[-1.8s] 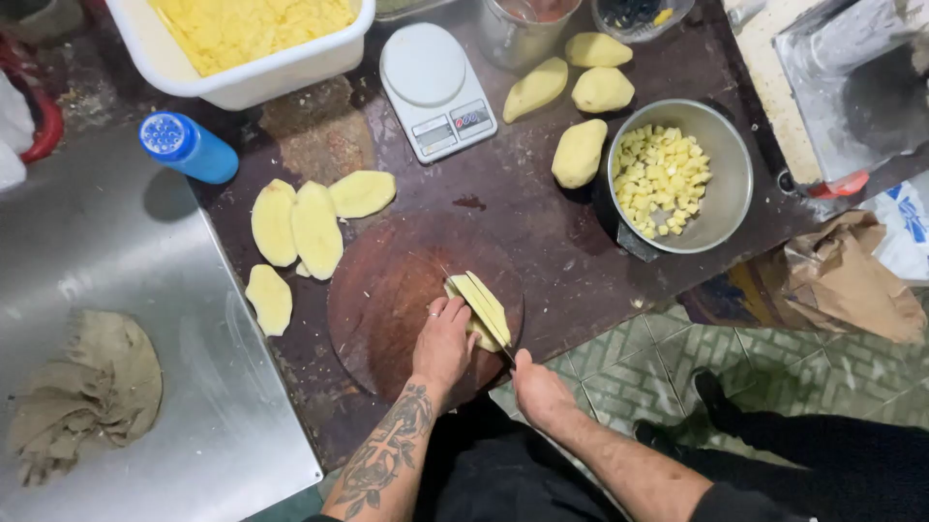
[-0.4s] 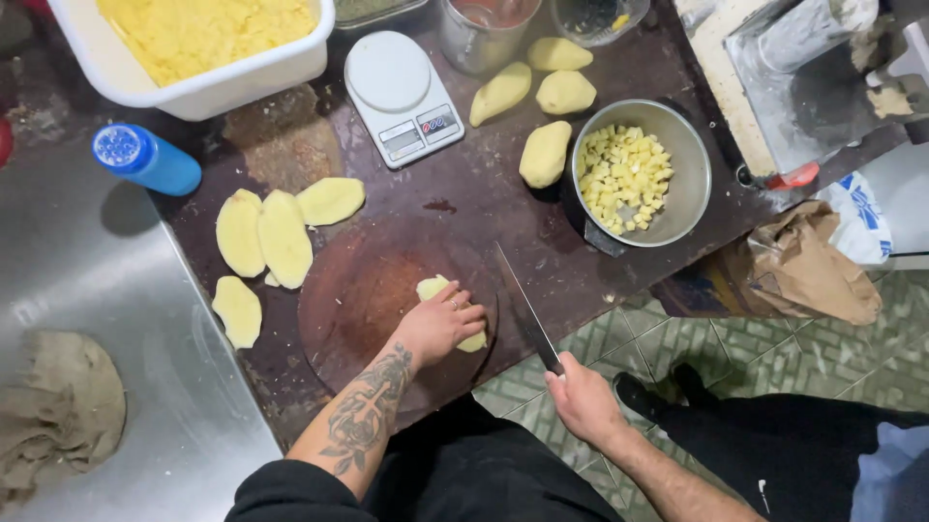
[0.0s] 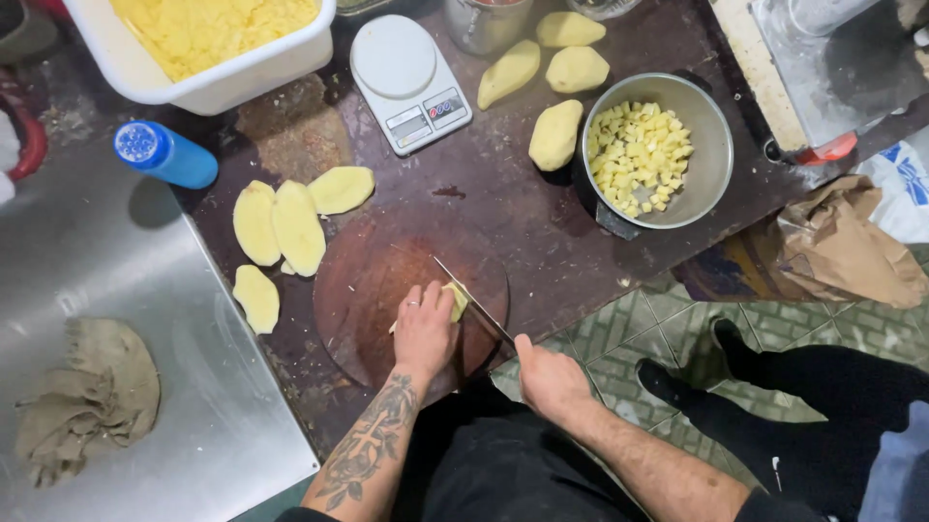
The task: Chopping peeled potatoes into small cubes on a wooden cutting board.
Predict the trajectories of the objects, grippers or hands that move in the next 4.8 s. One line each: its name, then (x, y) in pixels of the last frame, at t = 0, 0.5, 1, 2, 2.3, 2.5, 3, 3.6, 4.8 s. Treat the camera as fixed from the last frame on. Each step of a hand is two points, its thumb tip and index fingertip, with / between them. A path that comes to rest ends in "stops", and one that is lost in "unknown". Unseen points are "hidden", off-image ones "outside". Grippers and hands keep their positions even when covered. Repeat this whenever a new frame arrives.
kitchen knife with white handle: (498, 328) (480, 319) (478, 325) (472, 331) (456, 327) (465, 337) (456, 333) (449, 332) (436, 341)
left hand: (455, 325)/(447, 292) (453, 318)/(449, 295) (453, 327)/(448, 304) (448, 325)/(438, 298) (441, 322)/(430, 295) (440, 328)/(431, 309) (433, 337)/(422, 312) (427, 331)/(416, 311) (416, 348)/(406, 325)
right hand: (528, 370)/(528, 354) (503, 330)/(512, 351) (502, 338)/(515, 368) (498, 345)/(510, 375) (482, 343)/(492, 353) (493, 353)/(506, 380) (479, 345)/(488, 352) (476, 353)/(482, 354) (465, 372)/(472, 369)

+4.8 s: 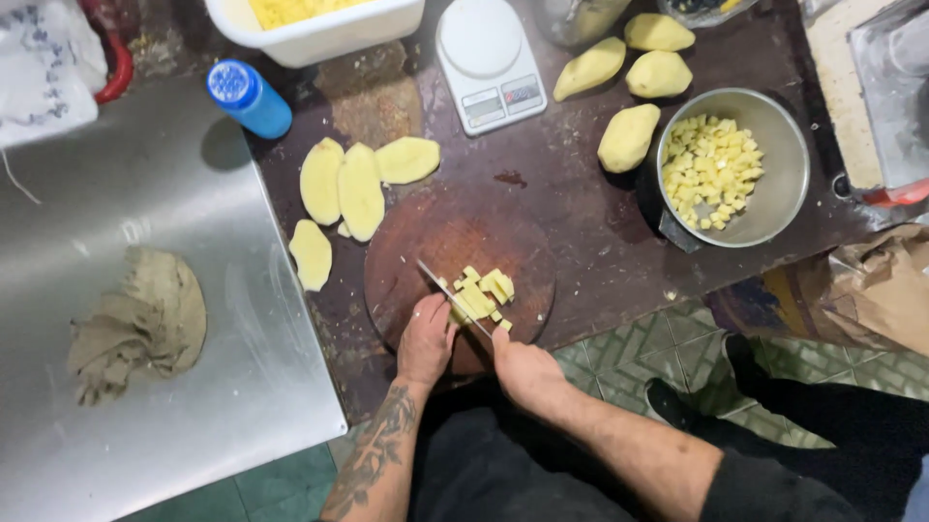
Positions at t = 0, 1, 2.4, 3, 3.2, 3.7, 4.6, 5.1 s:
kitchen knife with white handle: (478, 325) (530, 325) (751, 278) (513, 338) (510, 357) (761, 282) (704, 337) (598, 335)
left hand: (458, 329)/(452, 304) (470, 337)/(446, 292) (625, 182)/(636, 151) (512, 298)/(494, 272) (504, 293)/(498, 274) (775, 174)/(799, 135) (665, 218)/(681, 202) (348, 248)/(289, 226)
right hand: (504, 360)/(509, 358) (551, 357)/(562, 353) (749, 322)/(751, 330) (525, 365)/(530, 362) (514, 370)/(517, 370) (757, 321)/(768, 332) (701, 374)/(701, 390) (610, 378)/(608, 381)

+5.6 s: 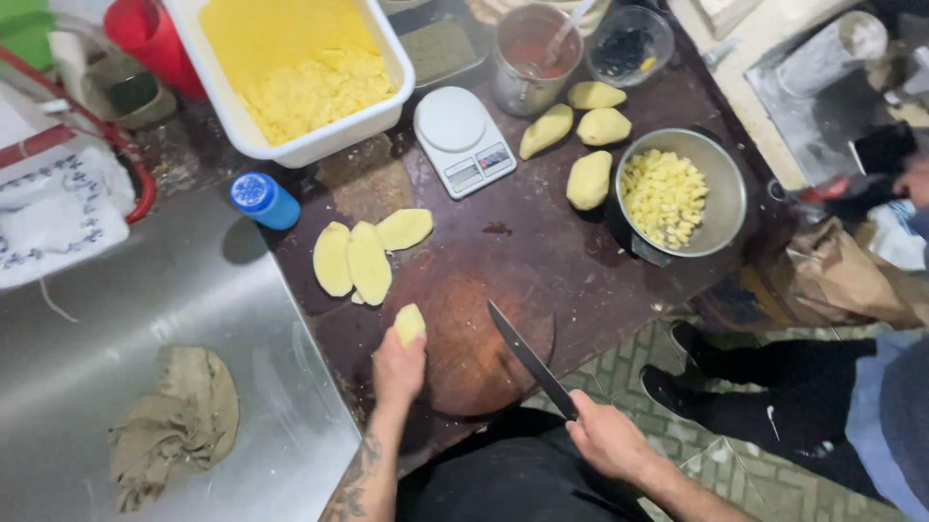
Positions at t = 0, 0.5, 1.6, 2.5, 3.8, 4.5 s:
kitchen knife with white handle: (546, 378) (517, 374) (496, 353) (490, 374) (481, 391) (539, 391)
small peeled potato slice: (408, 326) (476, 338) (476, 332) (469, 352) (463, 353) (473, 358)
left hand: (422, 334)/(405, 336) (479, 332)/(455, 311) (489, 338)/(455, 308) (470, 371)/(463, 341) (452, 377)/(449, 366) (458, 364)/(480, 347)
right hand: (569, 424)/(573, 408) (537, 412)/(540, 406) (515, 377)/(517, 385) (510, 396)/(515, 398) (505, 405)/(513, 423) (557, 431)/(568, 422)

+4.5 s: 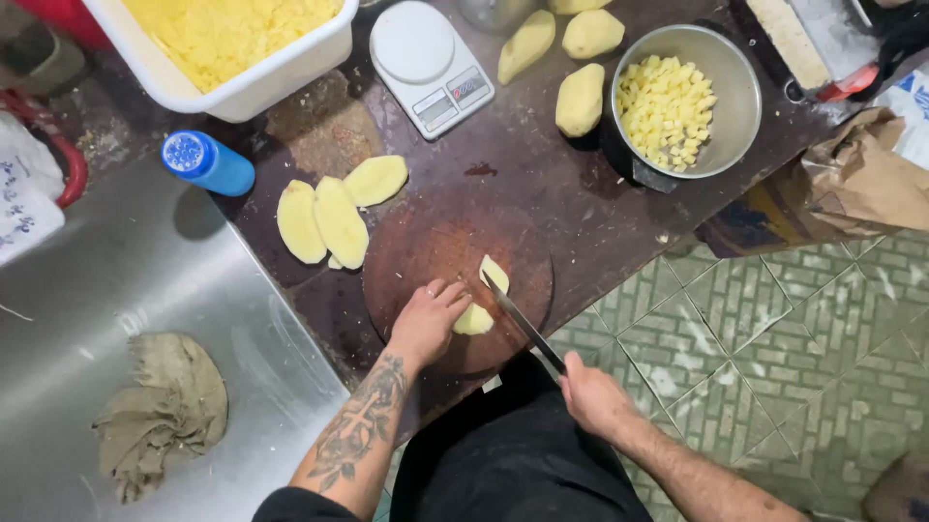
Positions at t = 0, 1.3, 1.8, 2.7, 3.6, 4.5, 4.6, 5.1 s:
kitchen knife with white handle: (541, 342) (507, 340) (491, 345) (465, 337) (447, 344) (489, 358) stops
small peeled potato slice: (467, 316) (473, 313) (469, 322) (465, 321) (461, 327) (462, 299) stops
left hand: (451, 324)/(472, 304) (480, 342)/(471, 319) (474, 347)/(466, 329) (460, 356)/(449, 331) (447, 356)/(438, 341) (483, 306)/(473, 286) (484, 303)/(467, 279) (478, 296)/(465, 277)
right hand: (562, 381)/(573, 371) (534, 348)/(535, 380) (517, 353)/(519, 388) (492, 361)/(496, 357) (486, 368)/(488, 364) (485, 378)/(489, 387) (492, 377)/(496, 388) (483, 367)/(489, 374)

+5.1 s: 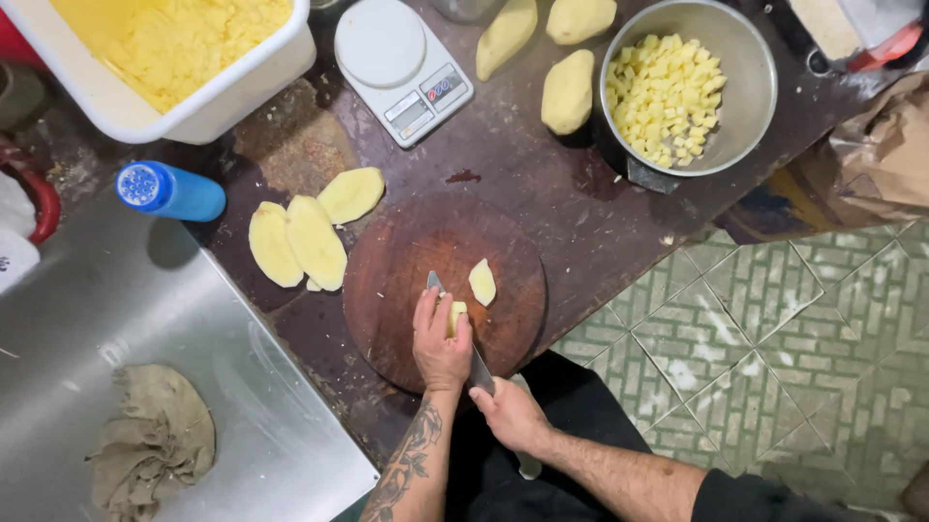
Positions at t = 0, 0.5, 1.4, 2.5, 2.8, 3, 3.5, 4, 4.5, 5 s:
kitchen knife with white handle: (480, 370) (701, 187) (538, 315) (770, 235) (614, 293) (538, 323) (510, 330) (554, 311) (524, 328) (519, 333)
small peeled potato slice: (451, 316) (684, 88) hidden hidden hidden hidden hidden hidden hidden hidden
small potato offcut: (482, 281) (482, 281) (482, 281) (485, 307) (485, 315) (486, 320) (484, 322) (492, 316) (504, 308) (499, 306)
left hand: (464, 314)/(450, 293) (702, 98)/(699, 58) (470, 320)/(454, 300) (535, 220)/(493, 201) (476, 310)/(455, 297) (479, 327)/(464, 316) (481, 335)/(476, 329) (486, 322)/(486, 309) (506, 319)/(502, 309) (495, 319)/(492, 306)
right hand: (473, 388)/(482, 393) (688, 222)/(693, 234) (564, 334)/(573, 333) (797, 270)/(792, 275) (656, 321)/(651, 304) (585, 352)/(577, 336) (547, 341)/(552, 338) (587, 337)/(593, 328) (551, 330)/(560, 358) (548, 340)/(554, 349)

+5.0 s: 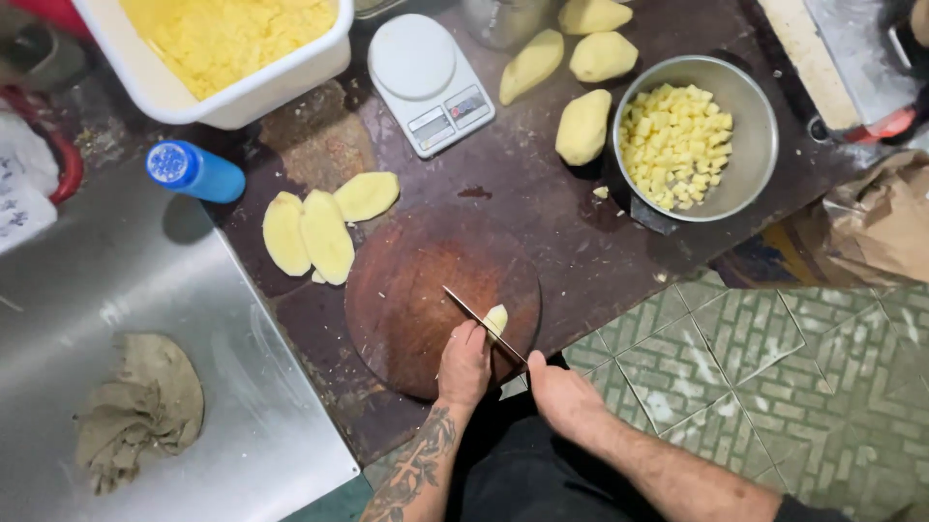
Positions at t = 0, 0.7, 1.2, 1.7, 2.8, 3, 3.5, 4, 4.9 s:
kitchen knife with white handle: (509, 348) (507, 366) (756, 253) (732, 234) (760, 229) (683, 212) (591, 319) (558, 321) (548, 330)
long peeled potato slice: (327, 236) (327, 236) (327, 236) (327, 236) (327, 236) (327, 236) (333, 212) (449, 306) (484, 320)
left hand: (488, 333)/(487, 320) (504, 309)/(491, 278) (720, 119)/(706, 72) (486, 328)/(484, 319) (683, 148)/(657, 114) (492, 236)/(465, 219) (351, 218)/(307, 202) (441, 305)/(431, 302) (509, 351)/(484, 304)
right hand: (536, 359)/(541, 367) (508, 382)/(507, 385) (773, 299)/(780, 305) (756, 281)/(756, 279) (760, 264)/(760, 270) (693, 253)/(686, 239) (611, 367)/(616, 341) (587, 360)/(584, 337) (586, 366)/(587, 354)

